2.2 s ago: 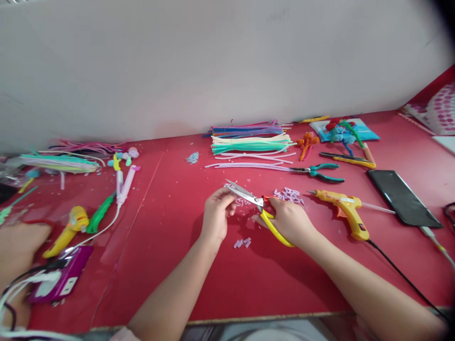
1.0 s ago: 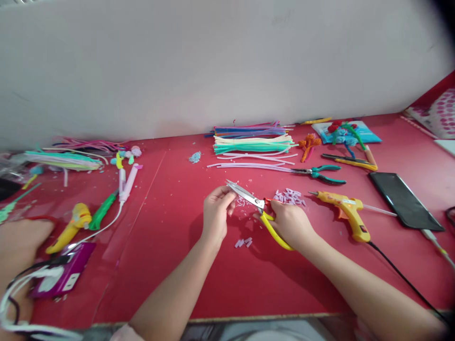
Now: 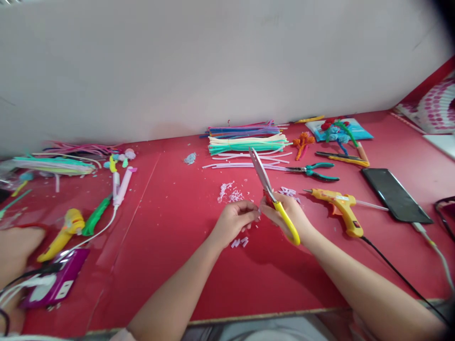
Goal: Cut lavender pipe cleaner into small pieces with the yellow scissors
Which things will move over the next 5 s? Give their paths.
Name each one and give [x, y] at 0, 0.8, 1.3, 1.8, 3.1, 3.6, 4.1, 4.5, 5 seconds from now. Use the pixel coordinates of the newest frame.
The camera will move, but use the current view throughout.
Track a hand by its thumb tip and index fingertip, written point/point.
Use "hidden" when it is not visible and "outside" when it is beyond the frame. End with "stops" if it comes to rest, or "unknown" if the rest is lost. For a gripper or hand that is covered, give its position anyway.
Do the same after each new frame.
yellow-handled scissors: [275, 199] [258, 207] [258, 208] [258, 207] [282, 192] [275, 197] [261, 215] [259, 218] [266, 210]
short lavender pipe cleaner piece: [258, 210] [229, 187] [228, 187] [228, 188] hidden hidden hidden hidden hidden
short lavender pipe cleaner piece: [245, 243] [245, 243] [245, 243] [245, 243] [245, 243] [252, 232] [253, 221] stops
short lavender pipe cleaner piece: [244, 240] [244, 240] [244, 240] [244, 240] [244, 240] [248, 234] [252, 229] [253, 228] [243, 242]
left hand: [259, 213]/[261, 215] [230, 194]/[231, 193] [229, 194]/[230, 192] [229, 194]/[230, 194] [245, 231]/[243, 233] [250, 231]/[251, 234] [251, 225]/[252, 225] [252, 222]/[251, 219] [257, 221]/[253, 216]
right hand: [266, 209]/[267, 213] [255, 214]/[268, 213] [255, 215]/[269, 215] [257, 214]/[271, 217] [279, 195]/[287, 199] [270, 205]/[278, 208] [260, 224]/[264, 227] [261, 229]/[265, 231] [262, 221]/[262, 224]

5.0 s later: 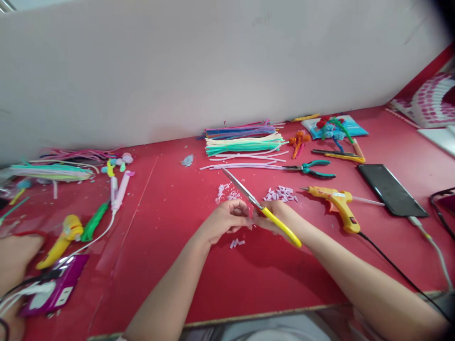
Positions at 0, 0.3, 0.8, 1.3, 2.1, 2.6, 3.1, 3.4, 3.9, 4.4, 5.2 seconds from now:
yellow-handled scissors: [263, 209] [268, 204] [262, 213] [262, 215] [261, 215] [268, 197] [268, 195] [263, 201] [258, 206] stops
short lavender pipe cleaner piece: [252, 221] [255, 216] [227, 189] [225, 188] [225, 188] [251, 207] [255, 209] [255, 213] [229, 189] [225, 189] [224, 188]
left hand: [253, 221]/[250, 216] [254, 216]/[255, 221] [228, 195]/[229, 198] [226, 195]/[227, 196] [226, 195]/[227, 199] [250, 208]/[252, 212] [252, 210]/[251, 210] [257, 216]/[256, 215] [230, 196]/[229, 194] [225, 196]/[226, 193] [225, 194]/[226, 194]
right hand: [259, 221]/[259, 224] [260, 216]/[264, 219] [255, 226]/[269, 230] [255, 227]/[270, 230] [253, 225]/[272, 231] [258, 211]/[258, 214] [264, 208]/[266, 212] [260, 212]/[262, 214] [256, 216]/[269, 213] [251, 218]/[267, 212] [252, 217]/[268, 214]

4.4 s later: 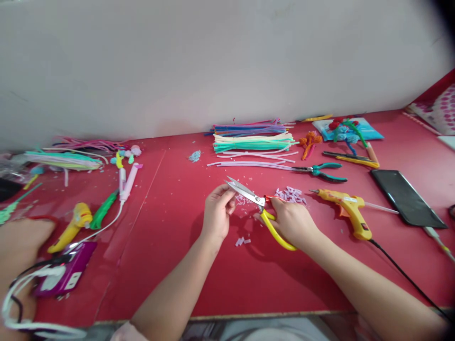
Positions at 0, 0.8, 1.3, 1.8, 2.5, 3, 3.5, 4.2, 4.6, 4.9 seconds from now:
yellow-handled scissors: [263, 207] [263, 207] [267, 203] [284, 197] [270, 201] [263, 207] [262, 207] [266, 203] [280, 200] [281, 201]
short lavender pipe cleaner piece: [234, 186] [233, 185] [235, 184] [264, 207] [240, 188] [233, 186] [232, 185] [232, 184] [257, 197] [263, 207]
left hand: [235, 192]/[235, 190] [234, 191]/[235, 191] [235, 190]/[236, 190] [264, 209]/[266, 214] [241, 194]/[240, 193] [235, 192]/[235, 190] [233, 192]/[234, 188] [232, 190]/[232, 189] [257, 202]/[259, 205] [265, 210]/[265, 211]
right hand: [259, 216]/[275, 212] [260, 216]/[276, 214] [264, 213]/[277, 213] [268, 207]/[269, 209] [267, 211]/[278, 209] [261, 215]/[274, 213] [259, 215]/[272, 214] [263, 213]/[277, 214] [267, 206]/[268, 208] [270, 208]/[271, 211]

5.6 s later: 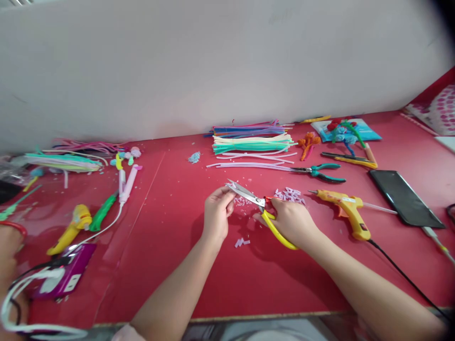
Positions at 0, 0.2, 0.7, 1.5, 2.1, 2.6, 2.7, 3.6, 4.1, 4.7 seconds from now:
yellow-handled scissors: [264, 207] [263, 208] [263, 208] [269, 202] [280, 199] [264, 205] [263, 207] [260, 207] [260, 208] [264, 206]
short lavender pipe cleaner piece: [234, 186] [233, 186] [233, 186] [238, 187] [263, 210] [236, 187] [233, 185] stops
left hand: [234, 194]/[236, 192] [234, 194]/[235, 192] [234, 193]/[235, 191] [240, 193]/[241, 194] [264, 212]/[264, 212] [238, 194]/[238, 191] [235, 193]/[236, 191] [231, 194]/[230, 195] stops
right hand: [261, 214]/[276, 215] [260, 214]/[275, 215] [259, 215]/[275, 216] [266, 210]/[277, 211] [269, 209]/[271, 213] [263, 214]/[276, 213] stops

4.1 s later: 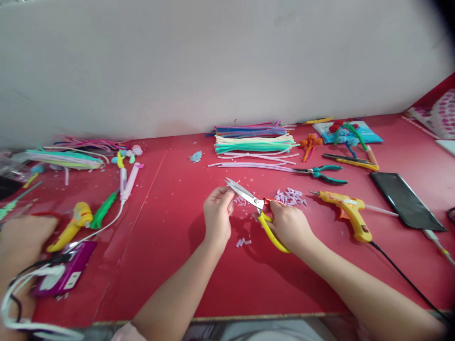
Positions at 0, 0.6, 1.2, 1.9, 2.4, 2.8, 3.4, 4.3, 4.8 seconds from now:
yellow-handled scissors: [262, 208] [266, 206] [289, 195] [292, 190] [282, 199] [276, 205] [270, 204] [264, 207] [265, 207]
short lavender pipe cleaner piece: [232, 187] [233, 186] [263, 203] hidden hidden hidden hidden hidden hidden
short lavender pipe cleaner piece: [248, 242] [248, 242] [248, 242] [248, 241] [262, 219] [263, 215] [246, 191] [235, 187] [235, 187]
left hand: [234, 193]/[233, 194] [234, 191]/[234, 193] [260, 204]/[262, 209] [254, 237]/[256, 234] [260, 222]/[260, 223] [263, 217]/[262, 215] [249, 198]/[247, 196] [237, 193]/[237, 193] [237, 192]/[239, 190]
right hand: [262, 217]/[271, 214] [264, 214]/[277, 215] [274, 203]/[274, 209] [295, 194]/[297, 197] [277, 206]/[278, 211] [269, 213]/[271, 217] [265, 214]/[276, 212] [260, 216]/[274, 215] [261, 215]/[275, 217]

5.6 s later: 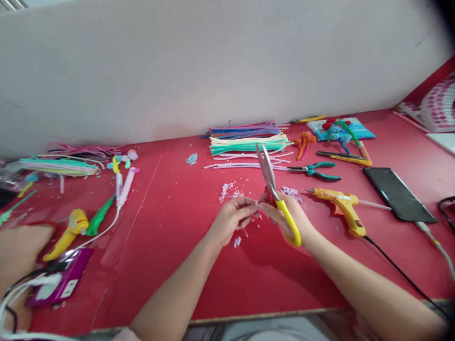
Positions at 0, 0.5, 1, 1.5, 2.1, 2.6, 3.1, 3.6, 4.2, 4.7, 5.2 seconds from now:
yellow-handled scissors: [277, 198] [271, 204] [260, 207] [257, 208] [256, 208] [257, 209] [257, 209] [259, 208] [258, 209] [260, 206] [280, 195]
short lavender pipe cleaner piece: [257, 204] [255, 207] [230, 187] [228, 188] [227, 187] [227, 187] [227, 187] [226, 186] [227, 186] [227, 186] [260, 206]
left hand: [256, 206]/[258, 209] [257, 210]/[257, 210] [232, 194]/[232, 192] [231, 195]/[231, 197] [228, 194]/[229, 196] [229, 194]/[229, 196] [229, 193]/[229, 196] [229, 193]/[229, 194] [228, 192]/[229, 194] [228, 192]/[229, 194] [259, 209]/[261, 212]
right hand: [264, 207]/[264, 209] [262, 210]/[268, 212] [256, 216]/[270, 215] [254, 216]/[268, 216] [254, 217]/[268, 216] [255, 217]/[267, 217] [255, 216]/[268, 217] [255, 219]/[270, 216] [255, 217]/[270, 217] [257, 214]/[272, 216] [268, 206]/[267, 210]

